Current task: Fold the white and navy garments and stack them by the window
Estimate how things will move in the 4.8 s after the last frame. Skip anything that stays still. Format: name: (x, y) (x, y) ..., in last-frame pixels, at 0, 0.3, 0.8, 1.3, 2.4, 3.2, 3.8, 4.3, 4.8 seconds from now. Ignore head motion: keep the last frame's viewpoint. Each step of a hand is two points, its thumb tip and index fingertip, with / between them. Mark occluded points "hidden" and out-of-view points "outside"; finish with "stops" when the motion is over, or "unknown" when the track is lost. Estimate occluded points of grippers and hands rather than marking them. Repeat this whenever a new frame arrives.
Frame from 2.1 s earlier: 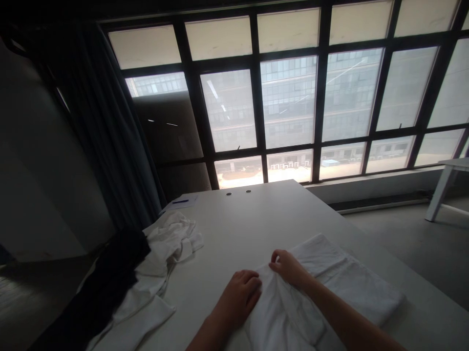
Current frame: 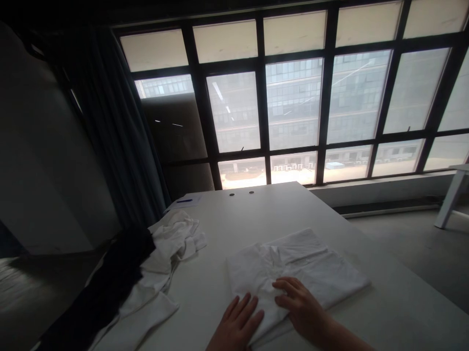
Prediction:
white garment: (293, 277) (293, 278) (293, 279) (294, 282) (295, 286) (295, 291) (293, 297) stops
left hand: (254, 347)/(265, 314) (254, 349)/(258, 322) (252, 348)/(252, 340) outside/(249, 339) outside/(255, 305) outside/(254, 297) outside/(246, 300) unknown
right hand: (292, 306)/(277, 307) (300, 316)/(285, 311) (287, 304)/(282, 302) (291, 321)/(285, 315) (277, 340)/(262, 303) (281, 297)/(272, 273) (325, 254)/(331, 263) (327, 261)/(321, 249) (331, 272)/(316, 252)

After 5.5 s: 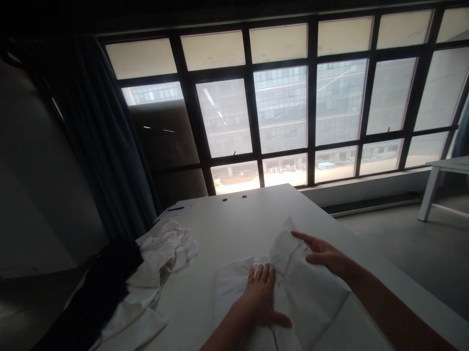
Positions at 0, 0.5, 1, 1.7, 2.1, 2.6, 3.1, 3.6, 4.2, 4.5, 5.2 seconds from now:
white garment: (287, 292) (298, 288) (302, 292) (283, 297) (277, 298) (274, 300) (273, 304) stops
left hand: (290, 325)/(276, 268) (310, 312)/(287, 256) (304, 284)/(302, 261) (245, 268)/(249, 268) (242, 261)/(244, 263) (245, 264)/(244, 265) (242, 265)/(240, 269) (241, 263)/(239, 269) (240, 267)/(241, 262) (239, 268)/(245, 261) (264, 290)/(253, 264)
right hand: (307, 257)/(292, 234) (308, 245)/(297, 225) (300, 252)/(291, 229) (268, 308)/(257, 270) (260, 322)/(245, 278) (253, 327)/(237, 283) (268, 257)/(265, 252) (278, 258)/(282, 263) (275, 261)/(274, 260) (259, 283)/(262, 263) (285, 256)/(285, 242)

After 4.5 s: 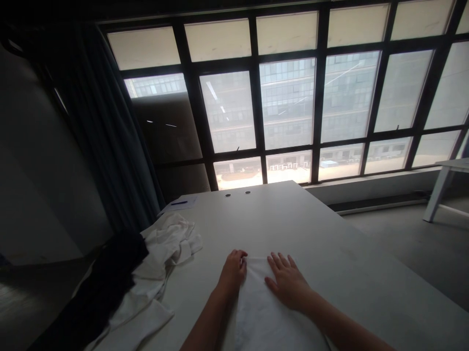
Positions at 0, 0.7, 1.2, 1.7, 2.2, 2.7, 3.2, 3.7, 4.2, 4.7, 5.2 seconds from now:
white garment: (274, 302) (276, 299) (257, 282) (257, 273) (252, 269) (251, 261) (249, 257) (248, 255) (261, 249) (267, 271) (265, 280)
left hand: (244, 264)/(250, 256) (271, 285)/(259, 260) (252, 269)/(251, 257) (282, 298)/(273, 265) (288, 316)/(276, 284) (273, 294)/(271, 279) (260, 292)/(262, 279) (247, 267)/(255, 257) (234, 238)/(236, 239) (230, 260)/(227, 275) (270, 284)/(270, 264)
right hand: (266, 279)/(267, 259) (291, 252)/(290, 239) (266, 278)/(264, 261) (282, 259)/(278, 243) (276, 263)/(273, 251) (275, 267)/(274, 270) (277, 285)/(266, 277) (272, 266)/(269, 252) (288, 240)/(282, 235) (289, 237)/(288, 244) (269, 271)/(266, 256)

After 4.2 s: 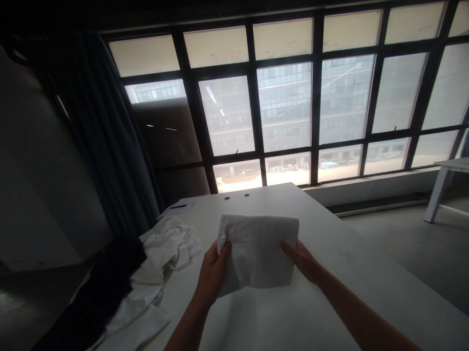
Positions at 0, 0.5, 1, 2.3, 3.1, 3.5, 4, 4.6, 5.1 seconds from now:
white garment: (256, 253) (263, 274) (262, 284) (266, 285) (241, 262) (237, 261) (233, 257) (235, 260) (236, 263)
left hand: (229, 242)/(232, 243) (227, 264)/(224, 279) (267, 288)/(267, 267) (243, 266)/(244, 256) (256, 282)/(264, 275) (253, 279)/(259, 276) (252, 276)/(257, 275) (250, 276)/(254, 276) (252, 280)/(261, 273)
right hand: (283, 243)/(278, 238) (285, 240)/(284, 247) (266, 274)/(263, 259) (286, 253)/(285, 256) (280, 271)/(281, 275) (276, 278)/(273, 282) (270, 286)/(266, 286) (268, 293)/(268, 300) (266, 297)/(272, 306)

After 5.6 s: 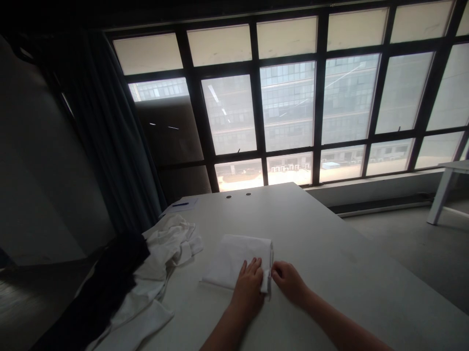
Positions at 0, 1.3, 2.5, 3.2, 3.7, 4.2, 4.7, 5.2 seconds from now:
white garment: (240, 262) (246, 269) (242, 268) (244, 264) (272, 253) (278, 246) (308, 226) (308, 224)
left hand: (261, 292)/(265, 277) (276, 308)/(280, 294) (273, 307)/(278, 271) (254, 274)/(254, 264) (266, 285)/(268, 268) (256, 275)/(259, 271) (254, 279)/(259, 276) (254, 279)/(259, 276)
right hand: (274, 273)/(275, 279) (281, 257)/(279, 257) (279, 260)/(272, 261) (270, 274)/(262, 263) (299, 251)/(291, 245) (277, 269)/(268, 259) (306, 249)/(305, 240) (292, 249)/(296, 237)

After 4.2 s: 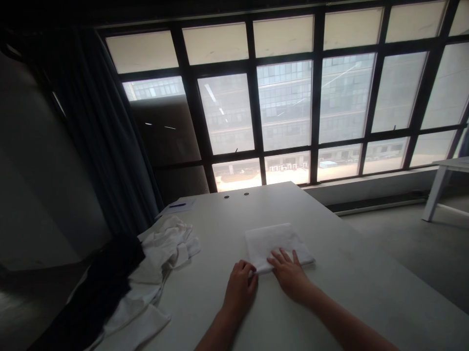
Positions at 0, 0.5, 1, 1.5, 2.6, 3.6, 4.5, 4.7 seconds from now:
white garment: (277, 247) (307, 226) (307, 224) (311, 215) stops
navy garment: (95, 292) (95, 292) (95, 292) (95, 292) (95, 292) (74, 316) (165, 271) (226, 300)
left hand: (254, 276)/(257, 272) (252, 280)/(257, 277) (253, 280)/(257, 277) (256, 280)/(259, 270) (260, 278)/(260, 267) (106, 268)/(96, 261) (193, 252)/(196, 238) (232, 302)/(240, 273)
right hand: (276, 269)/(267, 260) (305, 248)/(303, 240) (291, 249)/(295, 237) (294, 235)/(299, 226) (288, 253)/(290, 241) (276, 271)/(274, 262) (278, 256)/(275, 255) (293, 250)/(281, 248)

